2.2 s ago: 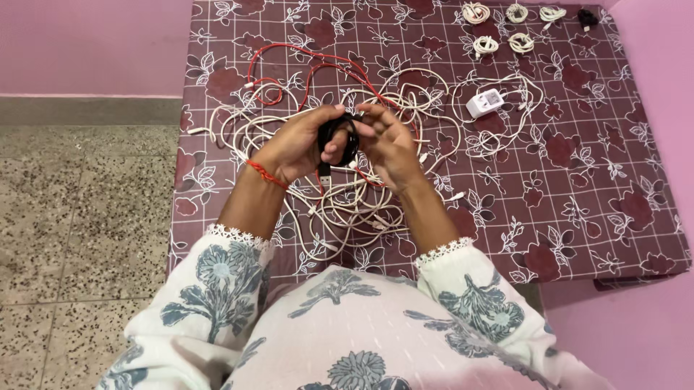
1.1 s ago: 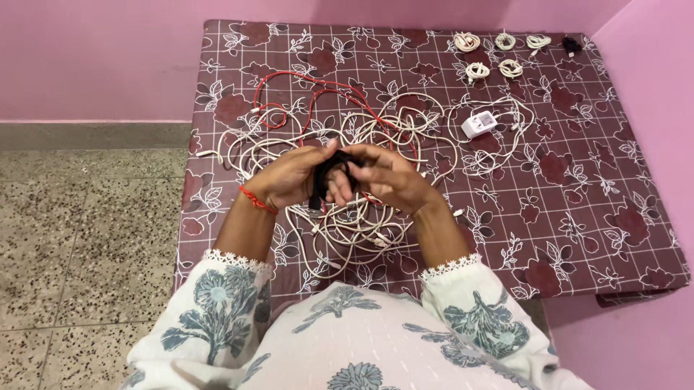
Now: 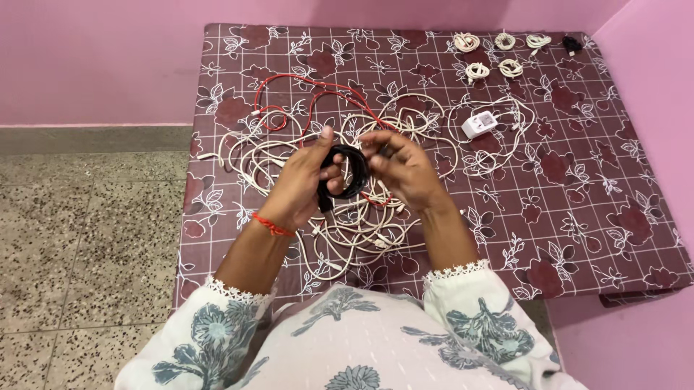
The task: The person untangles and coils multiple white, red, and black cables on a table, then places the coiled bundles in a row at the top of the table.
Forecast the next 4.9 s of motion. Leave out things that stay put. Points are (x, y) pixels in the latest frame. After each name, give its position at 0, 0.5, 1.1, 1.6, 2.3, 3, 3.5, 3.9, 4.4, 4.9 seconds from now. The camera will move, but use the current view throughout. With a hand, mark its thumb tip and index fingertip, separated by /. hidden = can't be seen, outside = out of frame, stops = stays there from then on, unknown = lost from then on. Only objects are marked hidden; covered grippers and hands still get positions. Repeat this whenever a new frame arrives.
coiled black USB cable: (344, 171) (338, 166) (341, 160) (343, 159) (362, 157) (344, 163) (339, 162) (341, 167) (349, 164) (351, 158)
left hand: (324, 129)/(336, 163) (324, 131)/(333, 161) (321, 122)/(332, 152) (327, 121)/(335, 155) (353, 132)/(358, 155) (334, 124)/(336, 157) (328, 133)/(322, 147) (330, 137)/(326, 153) (306, 168)/(315, 149) (320, 163)/(320, 153)
right hand: (375, 155)/(367, 136) (368, 149)/(386, 127) (342, 173)/(341, 157) (343, 170)/(341, 155) (352, 152)/(361, 133) (367, 168)/(356, 149) (366, 159)/(359, 154) (345, 171)/(352, 154) (360, 165)/(364, 155) (363, 159)/(366, 150)

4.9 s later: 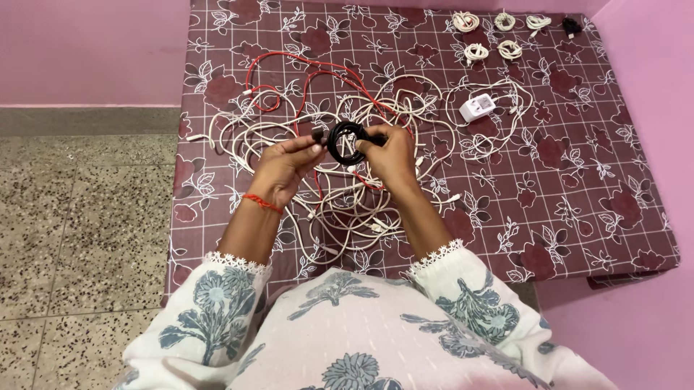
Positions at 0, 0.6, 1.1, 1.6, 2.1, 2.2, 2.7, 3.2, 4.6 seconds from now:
coiled black USB cable: (347, 143) (341, 146) (336, 148) (331, 147) (337, 158) (339, 159) (341, 170) (338, 169) (331, 171)
left hand: (315, 148)/(315, 138) (321, 145)/(310, 134) (328, 144)/(328, 132) (325, 139)/(323, 126) (333, 158)/(330, 138) (335, 162)/(333, 142) (330, 175)/(335, 153) (336, 168)/(335, 150) (312, 162)/(314, 146)
right hand: (359, 144)/(362, 135) (351, 149)/(355, 140) (348, 151)/(347, 145) (347, 156)/(351, 144) (350, 159)/(354, 149) (354, 164)/(357, 150) (358, 178)/(359, 161) (352, 173)/(356, 161) (337, 177)/(341, 169)

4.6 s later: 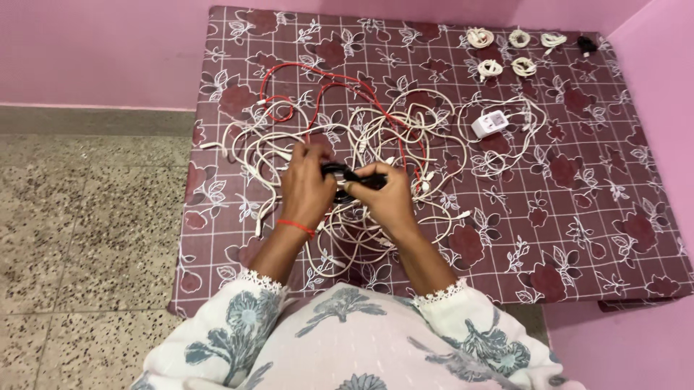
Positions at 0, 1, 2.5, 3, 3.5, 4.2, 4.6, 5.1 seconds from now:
coiled black USB cable: (342, 182) (354, 179) (347, 185) (335, 181) (327, 181) (322, 185) stops
left hand: (323, 172)/(325, 156) (324, 185)/(325, 180) (318, 197)/(345, 185) (339, 192)/(332, 178) (332, 186)/(319, 180) (330, 187)/(312, 179) (316, 184)/(308, 171) (325, 204)/(332, 189)
right hand: (347, 187)/(352, 180) (369, 179)/(372, 171) (347, 178)/(353, 175) (344, 183)/(351, 177) (332, 185)/(341, 184) (333, 189)/(343, 186) (331, 191)/(339, 186) (337, 193)/(344, 187)

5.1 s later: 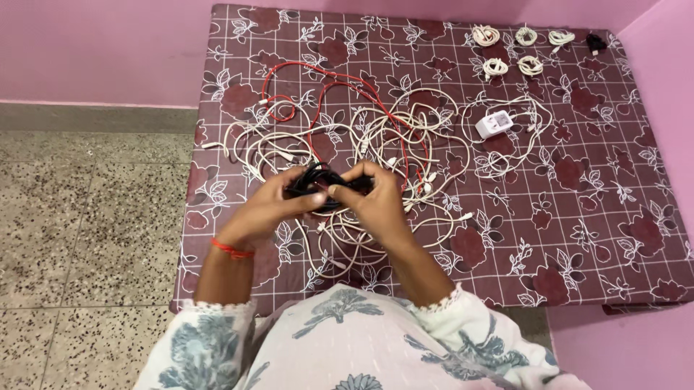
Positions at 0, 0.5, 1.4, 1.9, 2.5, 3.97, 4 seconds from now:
coiled black USB cable: (320, 186) (322, 186) (333, 187) (333, 192) (334, 179) (343, 177) (343, 177)
left hand: (319, 202)/(327, 186) (309, 188)/(322, 176) (307, 178)/(319, 173) (317, 180)/(325, 175) (327, 166)/(333, 163) (335, 166)/(337, 157) (337, 166)/(340, 159)
right hand: (332, 190)/(340, 185) (335, 195)/(339, 176) (353, 188)/(350, 173) (353, 189)/(337, 178) (349, 187)/(335, 173) (338, 182)/(349, 153) (338, 182)/(350, 153)

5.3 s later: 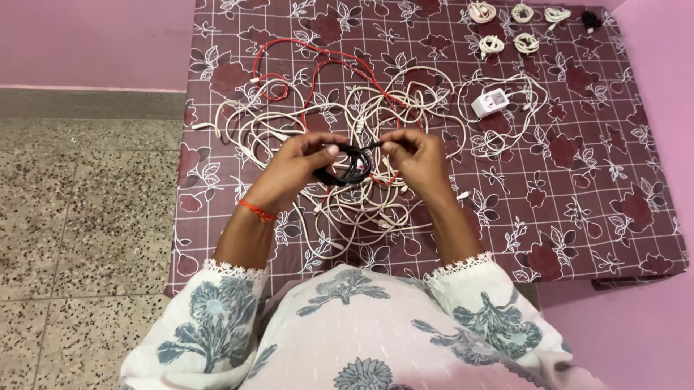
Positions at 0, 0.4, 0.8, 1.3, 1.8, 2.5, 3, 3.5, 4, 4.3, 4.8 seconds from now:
coiled black USB cable: (346, 165) (339, 155) (342, 158) (331, 145) (349, 147) (360, 158) (347, 166) (348, 165) (358, 173) (363, 182) (397, 176)
left hand: (334, 150)/(346, 144) (322, 136)/(324, 138) (333, 144)/(338, 143) (325, 127)/(323, 135) (339, 134)/(349, 140) (353, 143)/(360, 152) (341, 149)/(351, 162) (340, 157)/(339, 165) (349, 166)/(353, 163) (351, 173)/(359, 170) (381, 167)/(388, 161)
right hand: (384, 143)/(380, 137) (363, 158)/(367, 152) (361, 159)/(363, 142) (345, 166)/(344, 155) (353, 158)/(373, 137) (359, 154)/(366, 141) (370, 172)/(367, 170) (378, 159)/(377, 160) (372, 170)/(366, 166) (382, 177)/(376, 167) (414, 178)/(412, 163)

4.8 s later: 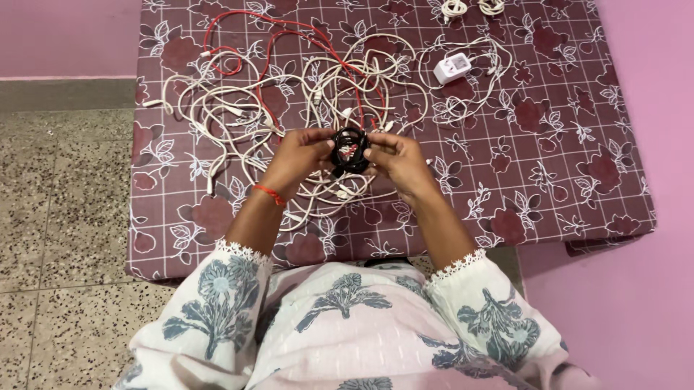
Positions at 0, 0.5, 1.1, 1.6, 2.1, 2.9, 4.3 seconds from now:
coiled black USB cable: (350, 152) (393, 127) (473, 70) (522, 13) (523, 3) (515, 10) (486, 8)
left hand: (333, 143)/(341, 137) (368, 123)/(376, 119) (444, 72)/(447, 69) (502, 14)/(505, 12) (503, 8)/(506, 5) (494, 26)/(497, 18) (410, 51)/(412, 23)
right hand: (367, 153)/(366, 138) (408, 128)/(404, 118) (485, 78)/(478, 71) (526, 29)/(523, 24) (524, 19)/(521, 15) (515, 25)/(517, 18) (429, 49)/(443, 10)

